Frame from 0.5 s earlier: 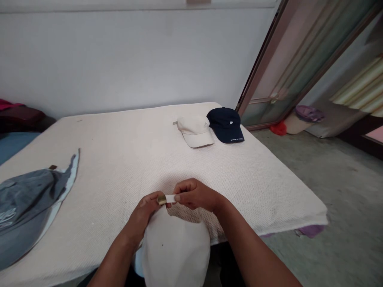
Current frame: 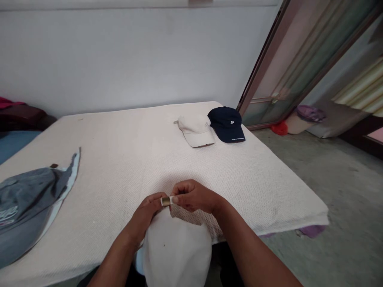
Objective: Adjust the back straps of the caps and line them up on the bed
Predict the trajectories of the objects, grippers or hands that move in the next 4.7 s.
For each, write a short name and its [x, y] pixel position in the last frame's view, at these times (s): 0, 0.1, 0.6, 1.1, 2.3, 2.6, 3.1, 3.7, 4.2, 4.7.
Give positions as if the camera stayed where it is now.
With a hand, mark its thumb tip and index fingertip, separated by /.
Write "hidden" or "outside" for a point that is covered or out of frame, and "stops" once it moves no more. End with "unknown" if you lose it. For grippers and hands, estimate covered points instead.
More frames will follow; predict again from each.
left hand: [167, 199]/[166, 208] [166, 199]/[166, 206] [171, 202]/[173, 198] [167, 200]/[170, 198] [168, 206]/[168, 202] [171, 206]/[171, 201] [169, 204]/[171, 205] [172, 206]/[175, 202] [170, 208]/[168, 201] [169, 202]/[172, 207]
right hand: [174, 200]/[174, 202] [175, 197]/[173, 197] [174, 194]/[170, 193] [176, 200]/[178, 202] [174, 202]/[177, 206] [173, 203]/[170, 199] [171, 203]/[165, 197] [169, 205]/[164, 199] [170, 207]/[167, 200] [178, 200]/[173, 196]

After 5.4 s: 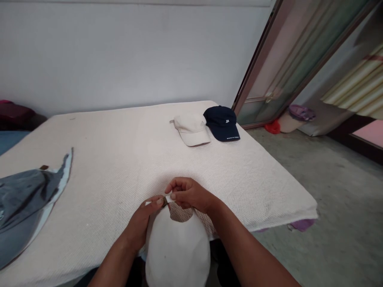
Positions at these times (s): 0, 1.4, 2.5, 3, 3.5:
white cap with CK logo: [178, 247] [158, 210] [159, 128] [160, 132] [160, 132]
left hand: [165, 200]/[167, 208] [127, 187]/[137, 177] [131, 186]/[137, 183] [100, 195]/[103, 194] outside
right hand: [171, 197]/[169, 194] [180, 170]/[176, 174] [166, 138]/[168, 135] [167, 158]/[170, 155] [161, 181]/[160, 180]

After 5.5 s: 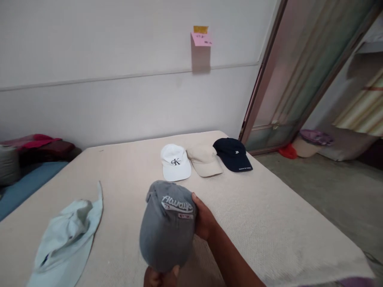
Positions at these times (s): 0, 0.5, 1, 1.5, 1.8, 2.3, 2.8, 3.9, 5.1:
gray cap with Always lettering: [168, 223] [171, 247] [175, 261] [175, 268] [174, 266] [181, 271] [188, 279] [187, 284] outside
right hand: [191, 194]/[177, 197] [189, 231]/[181, 217] [198, 218]/[190, 217] [197, 220]/[192, 227] [198, 202]/[194, 200] [203, 196]/[200, 191] [177, 221]/[178, 220] [186, 223]/[185, 226] [184, 228]/[185, 233]

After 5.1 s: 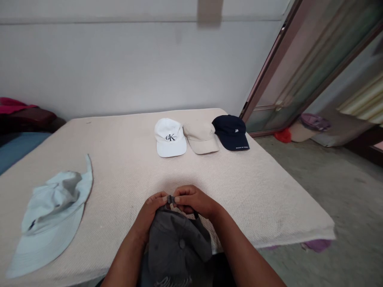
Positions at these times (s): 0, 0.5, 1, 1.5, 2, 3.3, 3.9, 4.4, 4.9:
gray cap with Always lettering: [178, 247] [179, 249] [179, 250] [178, 250] [179, 250] [183, 253] stops
left hand: [170, 196]/[169, 202] [172, 199]/[173, 201] [170, 201]/[170, 205] [170, 203]/[169, 203] [171, 201]/[169, 202] [176, 206]/[174, 208] [176, 207]/[174, 206] [175, 205]/[172, 203] [174, 205]/[172, 207]
right hand: [176, 200]/[177, 205] [173, 202]/[167, 197] [174, 200]/[174, 199] [177, 200]/[178, 198] [178, 192]/[179, 191] [179, 205]/[176, 202] [177, 205]/[175, 203] [177, 203]/[175, 201] [174, 203]/[173, 202]

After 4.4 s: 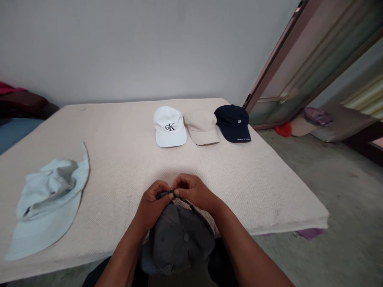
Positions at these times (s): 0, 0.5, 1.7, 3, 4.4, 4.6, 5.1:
left hand: [174, 194]/[170, 192] [172, 194]/[171, 196] [169, 198]/[166, 199] [169, 199]/[166, 200] [167, 192]/[166, 195] [166, 190]/[166, 191] [170, 186]/[174, 196]
right hand: [176, 192]/[174, 190] [173, 192]/[171, 191] [173, 200]/[170, 193] [173, 201]/[170, 193] [172, 201]/[169, 193] [171, 200]/[168, 192] [177, 200]/[171, 193]

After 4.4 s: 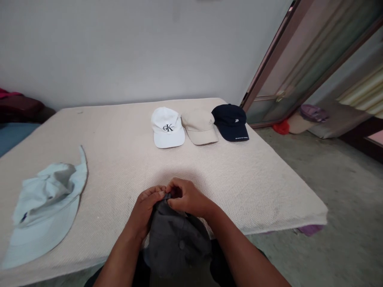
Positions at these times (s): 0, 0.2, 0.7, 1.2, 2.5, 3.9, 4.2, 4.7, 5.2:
gray cap with Always lettering: [179, 245] [179, 243] [180, 245] [174, 233] [158, 197] [257, 173] [271, 140] [261, 176] [269, 172]
left hand: [166, 193]/[165, 197] [165, 192]/[164, 192] [169, 187]/[173, 197] [159, 184]/[160, 189] [122, 176]/[130, 167] [187, 181]/[192, 177] [188, 180]/[194, 176] [188, 184]/[193, 180] [182, 186]/[184, 183]
right hand: [171, 202]/[168, 195] [170, 201]/[167, 193] [176, 201]/[170, 194] [180, 200]/[176, 194] [197, 177]/[190, 184] [298, 174]/[292, 172] [327, 152]/[318, 146] [306, 182]/[297, 179] [284, 179]/[277, 174]

